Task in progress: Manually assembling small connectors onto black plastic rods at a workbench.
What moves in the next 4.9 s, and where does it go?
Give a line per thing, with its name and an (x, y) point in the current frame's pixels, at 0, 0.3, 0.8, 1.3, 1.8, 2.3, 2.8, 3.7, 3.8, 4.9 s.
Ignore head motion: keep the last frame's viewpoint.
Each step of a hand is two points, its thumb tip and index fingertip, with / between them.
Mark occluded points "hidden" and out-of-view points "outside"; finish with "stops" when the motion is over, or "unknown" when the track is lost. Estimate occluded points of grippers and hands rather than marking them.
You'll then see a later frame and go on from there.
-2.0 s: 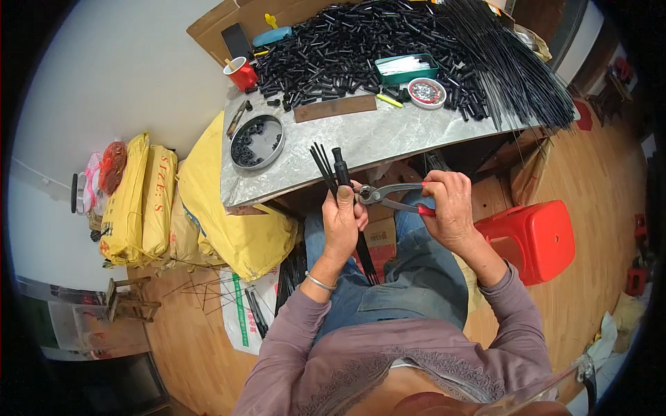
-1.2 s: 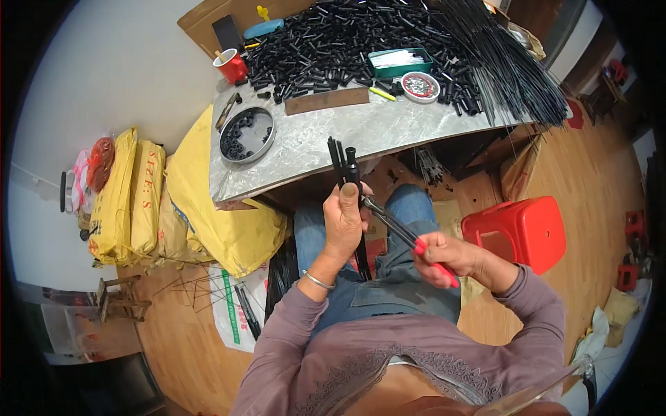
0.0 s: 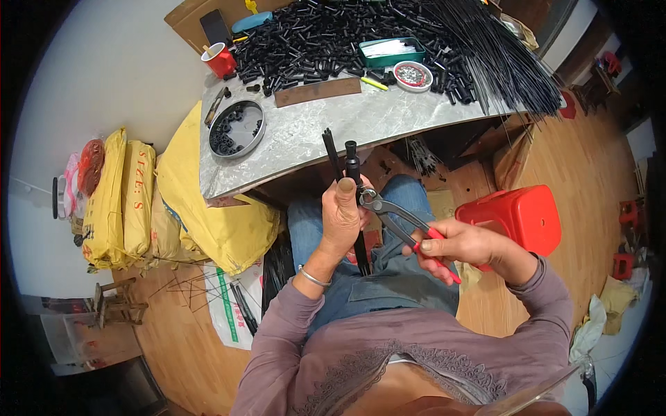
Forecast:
red-handled pincers: (408, 229) (400, 232) (409, 198) (408, 174) (409, 185) (404, 186) (405, 217) (416, 236) (415, 232) (409, 208)
left hand: (343, 179)/(369, 193) (339, 176)/(369, 193) (344, 171)/(369, 186) (346, 168)/(361, 183) (335, 168)/(358, 187) (352, 166)/(354, 183) (358, 164)/(361, 179) (353, 182)/(367, 188) (358, 181)/(368, 190) (344, 181)/(366, 190)
right hand: (420, 245)/(409, 252) (405, 249)/(407, 263) (447, 213)/(444, 199) (447, 177)/(449, 164) (436, 197)/(439, 185) (436, 202)/(435, 184) (422, 253)/(416, 239) (433, 260)/(427, 266) (435, 257)/(430, 252) (435, 230)/(424, 215)

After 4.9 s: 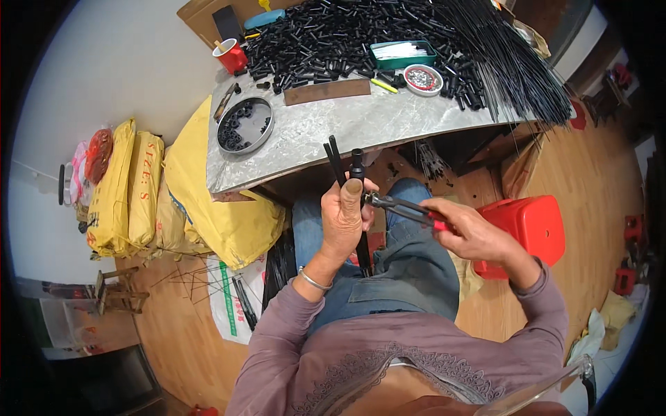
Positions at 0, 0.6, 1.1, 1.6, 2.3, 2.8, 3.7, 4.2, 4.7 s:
red-handled pincers: (414, 212) (409, 230) (409, 215) (412, 71) (430, 89) (389, 139) (378, 149) stops
bundle of black rods: (355, 209) (357, 205) (359, 197) (344, 190) (349, 187) (346, 197) (340, 201) stops
left hand: (350, 182)/(372, 192) (350, 172)/(379, 195) (351, 158)/(379, 184) (333, 143)/(358, 158) (340, 148)/(362, 157) (341, 169)/(356, 162) (330, 169)/(352, 163) stops
right hand: (439, 235)/(429, 220) (419, 247)/(405, 257) (414, 229)/(423, 235) (426, 81)/(428, 78) (416, 94)/(416, 104) (366, 152)/(360, 171) (355, 165)/(351, 176) (355, 166)/(347, 171) (349, 168)/(345, 173)

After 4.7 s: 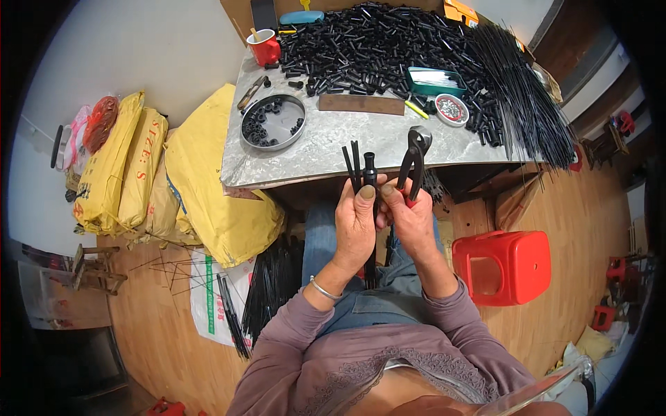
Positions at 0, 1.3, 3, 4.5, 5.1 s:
red-handled pincers: (411, 175) (420, 248) (424, 258) (442, 250) (444, 240)
bundle of black rods: (366, 216) (371, 216) (375, 218) (392, 222) (386, 220)
left hand: (368, 185)/(384, 182) (370, 175)/(398, 211) (375, 177)/(399, 207) (394, 184)/(414, 215) (383, 176)/(405, 206)
right hand: (384, 185)/(376, 189) (420, 266)/(406, 260) (416, 266)/(402, 265) (434, 259)/(436, 264) (434, 250)/(441, 250)

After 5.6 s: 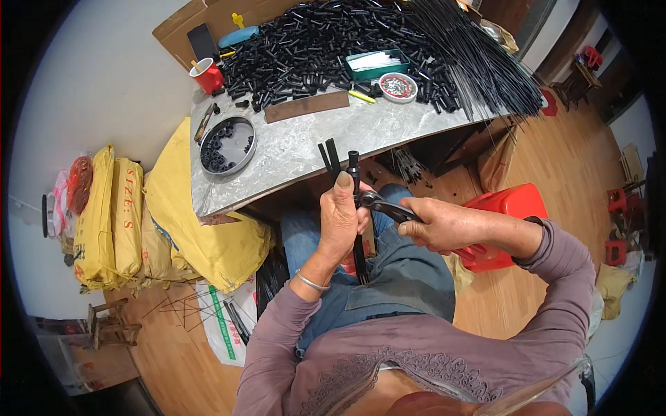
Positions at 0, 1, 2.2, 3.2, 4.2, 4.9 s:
red-handled pincers: (408, 217) (357, 130) stops
bundle of black rods: (352, 215) (291, 205) (346, 230) (350, 233) (361, 238) (360, 239)
left hand: (339, 175)/(369, 197) (174, 206)/(199, 202) (332, 197)/(332, 197) (320, 186)/(339, 195) (328, 188)/(347, 198) (342, 195)/(345, 201)
right hand: (398, 232)/(409, 229) (360, 241)/(347, 235) (335, 213)/(347, 209) (360, 183)/(353, 200) (352, 204)/(353, 209) (348, 213)/(355, 211)

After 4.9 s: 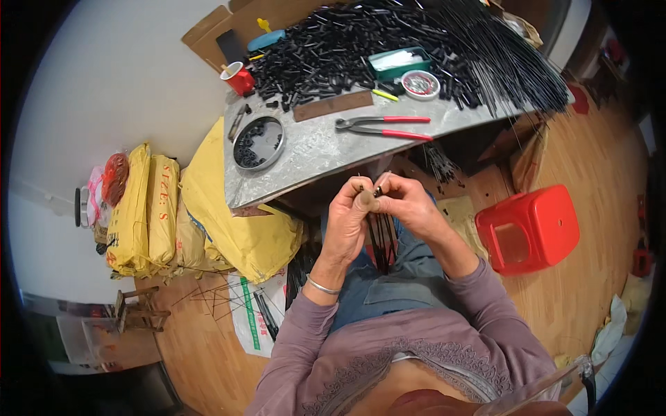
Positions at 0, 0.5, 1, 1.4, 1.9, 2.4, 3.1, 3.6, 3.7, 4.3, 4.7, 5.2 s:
bundle of black rods: (381, 231) (361, 235) (349, 219) (349, 216) (362, 217) (378, 218) (386, 221) (387, 220) (387, 219) (387, 220) (388, 222) (388, 235)
small black round connector: hidden hidden hidden (279, 133) (336, 166) (357, 173) (362, 166) (366, 162) (366, 162) (363, 164) (366, 171) (364, 205)
left hand: (365, 188)/(368, 194) (355, 182)/(355, 188) (286, 140)/(284, 132) (275, 138)/(281, 130) (327, 163)/(340, 156) (346, 167)/(356, 162) (353, 166)/(360, 156) (369, 172)/(368, 154) (370, 171)/(368, 155) (364, 172)/(364, 154) (367, 178)/(367, 159) (360, 207)/(374, 192)
right hand: (371, 205)/(378, 204) (354, 206)/(358, 204) (340, 200)/(341, 197) (338, 195)/(339, 194) (348, 195)/(352, 197) (362, 199)/(365, 200) (365, 193)/(370, 196) (367, 188)/(373, 195) (367, 187)/(373, 194) (373, 182)/(373, 193) (373, 185)/(376, 195) (371, 220)/(379, 219)

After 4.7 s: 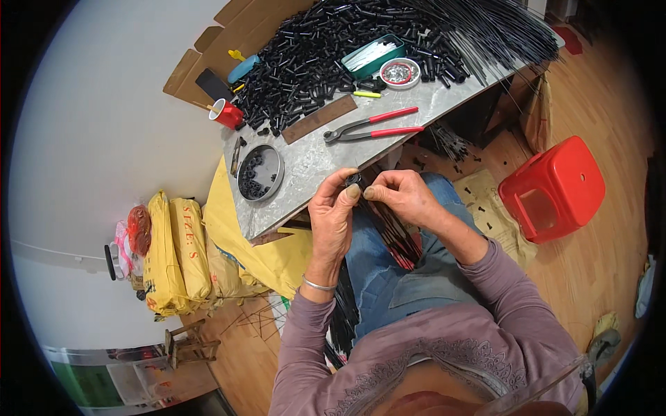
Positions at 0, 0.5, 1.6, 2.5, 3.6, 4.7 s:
red-handled pincers: (370, 127) (370, 127) (370, 127) (370, 127) (366, 125) (399, 228)
bundle of black rods: (389, 226) (390, 240) (383, 233) (364, 239) (359, 248) (358, 250)
small black round connector: (354, 181) (360, 216) (343, 192) (319, 208) (325, 214) (339, 208)
left hand: (355, 189)/(353, 169) (353, 220)/(365, 201) (355, 196)/(353, 188) (325, 212)/(342, 210) (299, 206)/(343, 205) (311, 198)/(352, 206)
right hand: (367, 192)/(374, 200) (372, 228)/(381, 224) (367, 202)/(374, 206) (372, 209)/(378, 202) (371, 131)/(379, 121) (416, 249)/(407, 239)

